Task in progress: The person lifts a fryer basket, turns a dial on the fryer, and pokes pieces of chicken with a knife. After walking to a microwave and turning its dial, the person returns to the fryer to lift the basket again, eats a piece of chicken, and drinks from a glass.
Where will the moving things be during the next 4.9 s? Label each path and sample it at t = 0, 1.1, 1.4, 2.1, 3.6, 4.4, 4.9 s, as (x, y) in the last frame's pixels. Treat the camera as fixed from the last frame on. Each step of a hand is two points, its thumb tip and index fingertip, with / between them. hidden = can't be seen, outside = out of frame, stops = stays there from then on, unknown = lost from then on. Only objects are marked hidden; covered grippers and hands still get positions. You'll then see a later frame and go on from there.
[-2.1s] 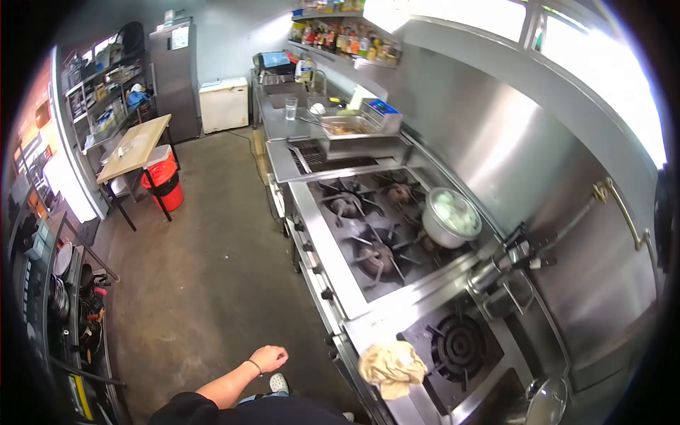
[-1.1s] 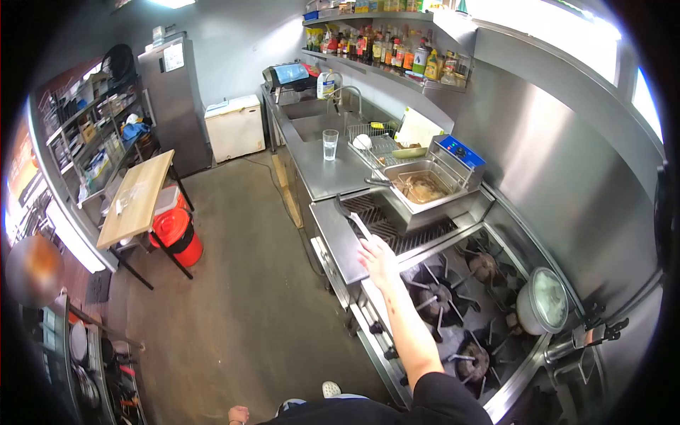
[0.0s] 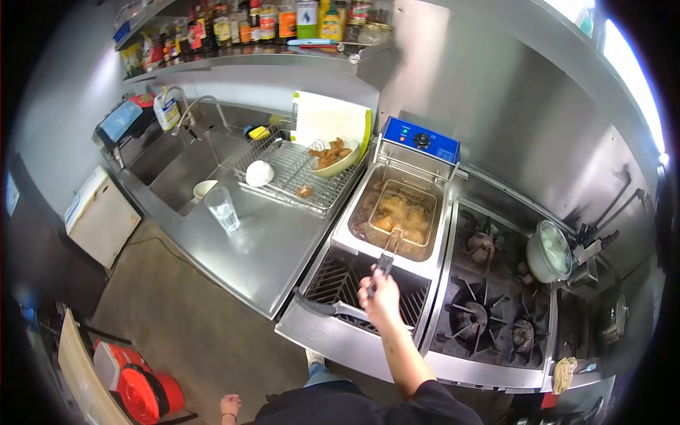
long knife with curved black handle: (338, 309) (338, 309) (338, 309) (338, 309) (338, 309) (496, 293) (452, 200)
left hand: (236, 393)/(237, 394) (228, 363)/(230, 366) (226, 367)/(228, 368) (241, 334)/(243, 340) (365, 283)/(369, 281) (363, 277)/(368, 278) (365, 286)/(369, 287)
right hand: (377, 267)/(373, 267) (417, 142)/(421, 134) (417, 142)/(418, 135) (425, 141)/(415, 136) (334, 307)/(335, 303) (489, 273)/(503, 268) (443, 182)/(446, 184)

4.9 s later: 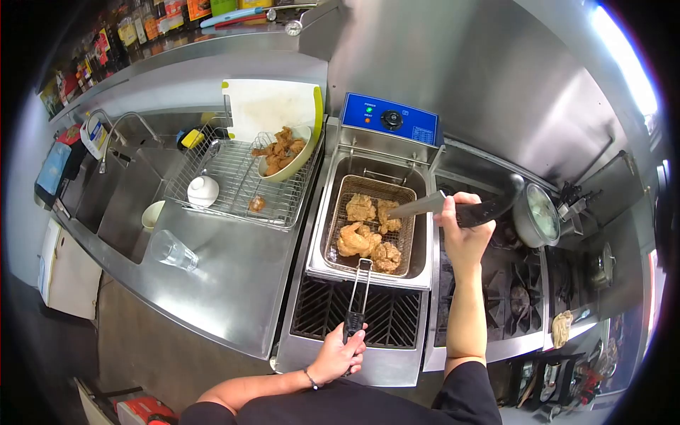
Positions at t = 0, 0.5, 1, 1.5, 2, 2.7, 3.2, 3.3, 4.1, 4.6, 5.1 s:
long knife with curved black handle: (448, 205) (426, 187) (421, 183) (392, 183) (385, 187) (429, 186) (417, 218) (415, 221) (410, 230) (397, 218) (451, 223)
right hand: (445, 198)/(449, 200) (426, 182)/(430, 184) (425, 176)/(427, 181) (389, 181)/(393, 182) (383, 183)/(386, 188) (437, 178)/(440, 177) (422, 213)/(426, 214) (418, 217)/(422, 217) (416, 226)/(420, 228) (401, 211)/(407, 215) (474, 216)/(473, 218)

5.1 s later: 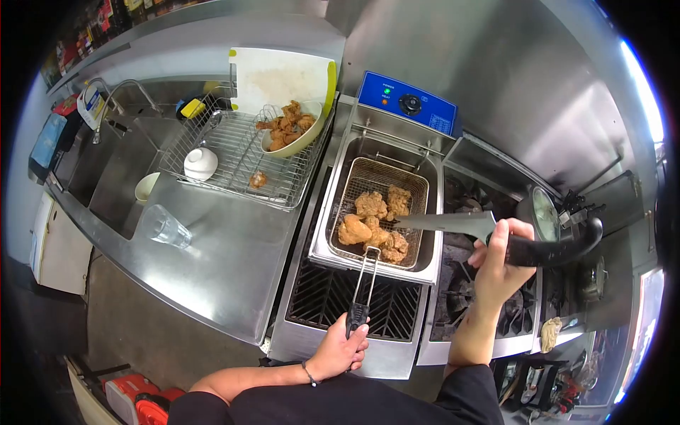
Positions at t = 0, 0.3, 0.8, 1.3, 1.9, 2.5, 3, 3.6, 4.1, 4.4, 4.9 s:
long knife with curved black handle: (491, 228) (451, 252) (474, 236) (472, 201) (417, 201) (549, 304) (481, 272) (425, 224) (427, 230) (407, 222) (467, 237)
left hand: (369, 326)/(369, 321) (368, 326)/(369, 322) (369, 326)/(370, 321) (367, 326)/(368, 321) (366, 325)/(367, 320) (373, 301)/(374, 299) (378, 323)/(378, 320) (373, 322)/(369, 321) (375, 323)/(369, 324) (371, 320)/(365, 321) (375, 311)/(373, 311)
right hand: (502, 219)/(499, 221) (444, 252)/(450, 253) (478, 232)/(479, 232) (473, 195)/(475, 199) (411, 197)/(417, 196) (564, 316)/(563, 303) (485, 267)/(487, 268) (422, 216)/(424, 221) (424, 224)/(427, 227) (400, 214)/(405, 220) (473, 235)/(475, 233)

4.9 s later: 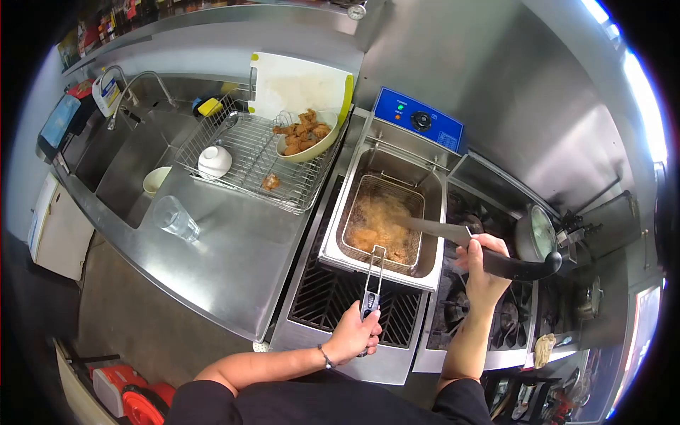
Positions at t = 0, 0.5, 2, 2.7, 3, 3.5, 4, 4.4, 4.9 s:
long knife with curved black handle: (470, 240) (457, 354) hidden (348, 311) stops
small piece of fried chicken: (270, 182) (270, 182) (280, 182) (203, 174) (97, 225) hidden hidden hidden hidden
left hand: (380, 311)/(377, 311) (345, 295)/(348, 296) (194, 400)/(195, 401) (172, 358)/(174, 358) (154, 326)/(156, 328) (155, 290)/(154, 291) (161, 276)/(157, 274) (191, 298)/(187, 298) (223, 367)/(222, 362)
right hand: (475, 239)/(476, 238) (429, 353)/(440, 343) (263, 184)/(274, 175) (191, 171)/(193, 166) (85, 222)/(85, 212) (28, 248)/(28, 237) unknown

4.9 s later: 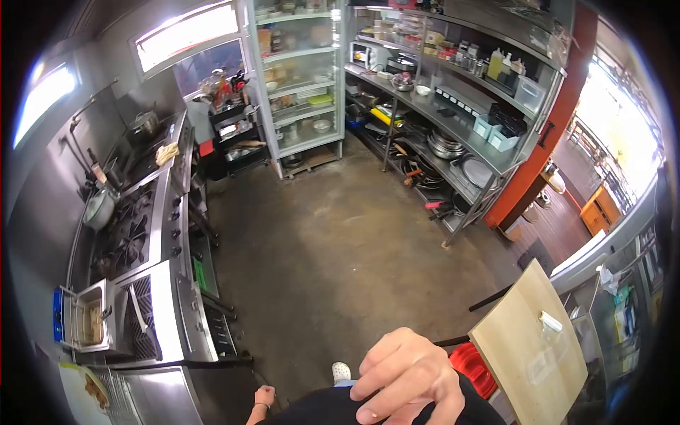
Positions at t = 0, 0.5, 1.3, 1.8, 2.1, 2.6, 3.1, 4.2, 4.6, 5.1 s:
small piece of fried chicken: hidden hidden hidden hidden (441, 62) (437, 58) (438, 86) (456, 110) (490, 150) (571, 230)
steel bowl of bagged red meat: (402, 83) (402, 83) (402, 83) (402, 83) (402, 83) (402, 83) (403, 80) (452, 146) (512, 193) (571, 258)
left hand: (272, 385)/(272, 388) (282, 345)/(280, 348) (295, 260)/(294, 266) (327, 219)/(323, 223) (358, 182)/(355, 186) (400, 93)/(399, 96) (405, 86)/(399, 85) (428, 160)/(430, 156) (478, 214)/(486, 214) (520, 300)/(524, 302)
right hand: outside (505, 371)/(482, 373) (390, 85)/(381, 91) (434, 71)/(430, 72) (442, 62)/(441, 62) (433, 60)/(436, 56) (435, 87)/(437, 86) (457, 113)/(457, 109) (488, 150)/(491, 148) (566, 227)/(572, 226)

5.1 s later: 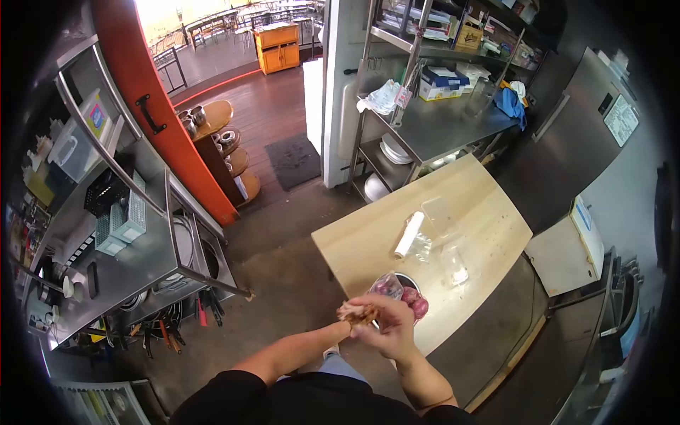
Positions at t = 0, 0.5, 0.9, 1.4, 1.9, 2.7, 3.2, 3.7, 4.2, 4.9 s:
small piece of fried chicken: (359, 314) (369, 292) (256, 318) (171, 407) (134, 407) (95, 376) (83, 389) (69, 374) (52, 339) (46, 340)
steel bowl of bagged red meat: (396, 299) (413, 276) (337, 328) hidden hidden hidden hidden hidden hidden hidden
left hand: (381, 316)/(380, 298) (397, 300)/(397, 293) (286, 333)/(286, 328) outside (222, 422)/(227, 422) (181, 414)/(184, 414) (158, 420)/(163, 421) (71, 364)/(70, 363) (43, 318)/(41, 320) (46, 332)/(47, 333)
right hand: (349, 329)/(349, 300) (363, 300)/(364, 274) (254, 329)/(240, 308) (173, 409)/(168, 404) (136, 410)/(133, 408) (96, 376)/(96, 378) (83, 389)/(83, 389) (70, 376)/(70, 375) (53, 343)/(52, 341) (47, 342)/(46, 341)

